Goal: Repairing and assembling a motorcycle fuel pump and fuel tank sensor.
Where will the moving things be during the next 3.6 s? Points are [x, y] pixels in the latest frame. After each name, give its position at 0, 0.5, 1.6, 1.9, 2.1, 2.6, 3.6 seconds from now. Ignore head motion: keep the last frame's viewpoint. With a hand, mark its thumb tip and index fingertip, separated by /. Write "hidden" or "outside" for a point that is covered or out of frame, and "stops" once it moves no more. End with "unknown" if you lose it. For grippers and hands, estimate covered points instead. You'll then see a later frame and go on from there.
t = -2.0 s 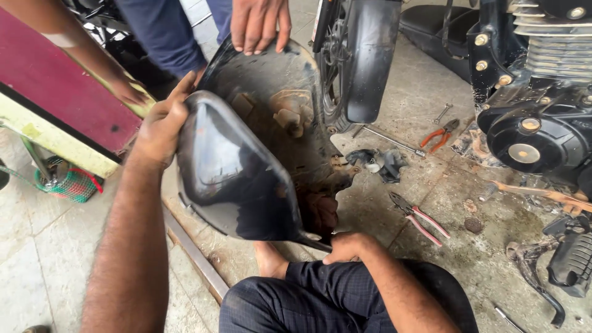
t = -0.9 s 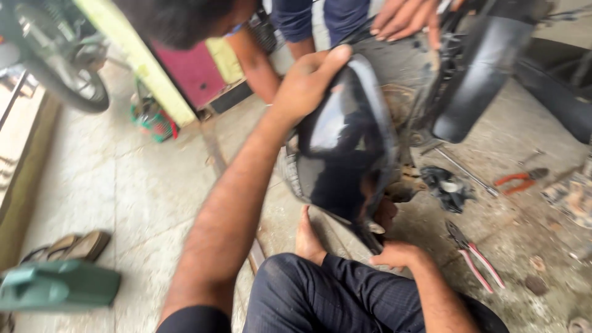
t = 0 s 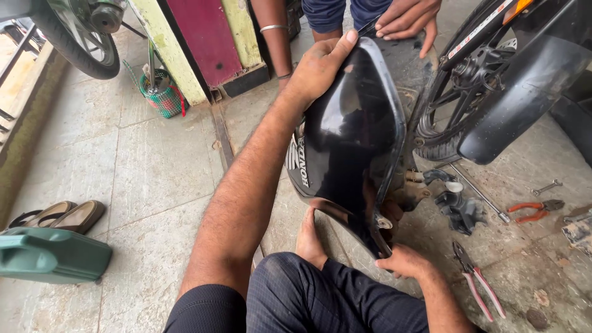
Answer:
black Honda motorcycle fuel tank: [363, 139] [344, 141] [353, 165] [353, 166] [354, 168] [359, 170] [367, 168]
left hand: [352, 33]/[355, 54] [302, 42]/[314, 61] [286, 95]/[298, 109] [287, 97]/[299, 110] [287, 99]/[303, 110] [296, 137]/[280, 122] [253, 140]/[284, 122]
right hand: [376, 262]/[383, 253] [368, 262]/[386, 258] [376, 273]/[394, 272] [379, 275]/[395, 276] [380, 276]/[395, 276] [380, 276]/[395, 271] [382, 273]/[396, 267]

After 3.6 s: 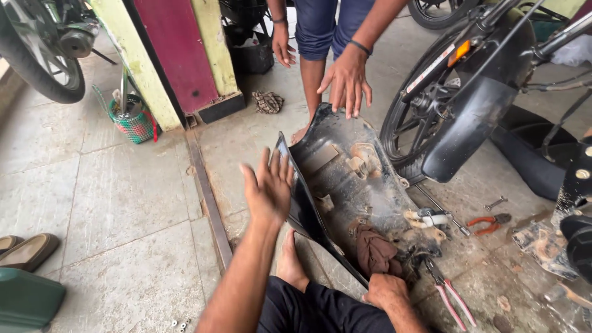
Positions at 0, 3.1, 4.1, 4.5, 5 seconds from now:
black Honda motorcycle fuel tank: [344, 194] [367, 203] [333, 212] [333, 205] [344, 197]
left hand: [240, 167]/[269, 149] [331, 279]/[366, 279] [265, 251]/[305, 229] [266, 256]/[297, 231] [230, 207]/[261, 185]
right hand: [363, 298]/[376, 291] [382, 304]/[399, 302] [380, 298]/[401, 301] [378, 298]/[398, 296] unknown

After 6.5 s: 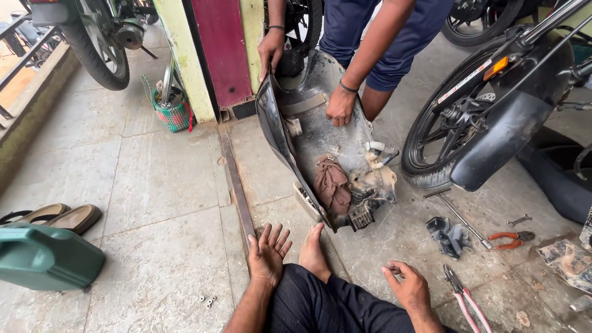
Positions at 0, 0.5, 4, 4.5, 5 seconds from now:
left hand: [249, 234]/[270, 224] [247, 235]/[268, 225] [293, 134]/[278, 111] [203, 112]/[242, 80] [269, 234]/[294, 221]

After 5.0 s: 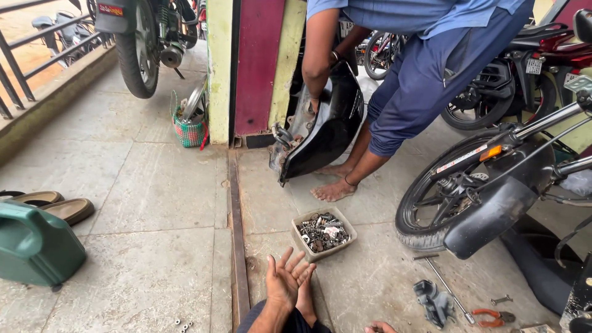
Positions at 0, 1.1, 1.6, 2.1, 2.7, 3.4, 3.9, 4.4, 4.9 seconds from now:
left hand: [267, 255]/[292, 247] [273, 261]/[300, 256] [271, 261]/[298, 257] [273, 261]/[298, 257] [282, 247]/[307, 247] [364, 241]/[418, 253] unknown
right hand: [365, 325]/[372, 323] [369, 330]/[374, 328] [363, 332]/[370, 330] outside/[373, 332] outside unknown

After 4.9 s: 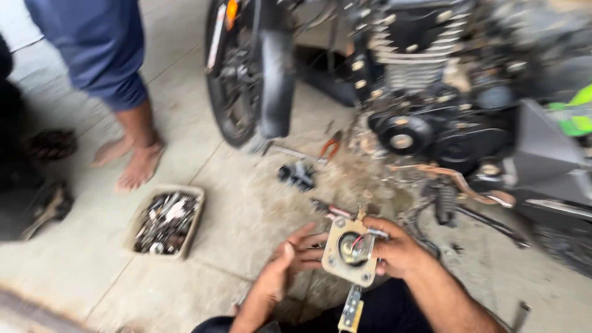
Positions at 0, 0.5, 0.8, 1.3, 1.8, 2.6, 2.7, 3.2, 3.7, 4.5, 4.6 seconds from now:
fuel level sensor with mounting plate and float arm: [352, 264] [326, 259] [313, 262] [296, 253] [288, 261] [265, 252] [267, 253] [264, 256] [295, 232] [334, 248] [338, 250]
left hand: [291, 240]/[310, 223] [329, 264]/[324, 239] [311, 256]/[296, 229] [285, 255]/[296, 243] [273, 248]/[282, 235] [239, 236]/[244, 219] [245, 238]/[245, 223] [242, 233]/[228, 214] [253, 245]/[254, 222] [303, 272]/[305, 261] [298, 268]/[302, 259]
right hand: [371, 248]/[363, 224] [319, 249]/[315, 237] [314, 253]/[312, 236] [318, 249]/[309, 229] [320, 255]/[308, 239] [309, 268]/[295, 265] [310, 258]/[299, 255] [305, 281]/[303, 269] [350, 213]/[335, 220] [359, 210]/[347, 219] [355, 212]/[344, 224]

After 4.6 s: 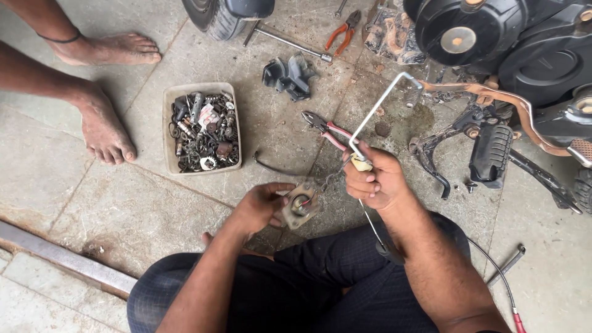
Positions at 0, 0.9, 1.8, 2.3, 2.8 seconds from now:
fuel level sensor with mounting plate and float arm: [338, 185] [301, 189] [283, 188] [284, 167] [289, 159]
left hand: [287, 203]/[293, 189] [291, 206]/[293, 172] [285, 186]/[281, 171] [274, 162]/[265, 164] [273, 151]/[273, 142]
right hand: [366, 143]/[349, 159] [311, 175]/[299, 182] [371, 149]/[367, 148] [487, 265]/[496, 258] [457, 294]/[470, 287]

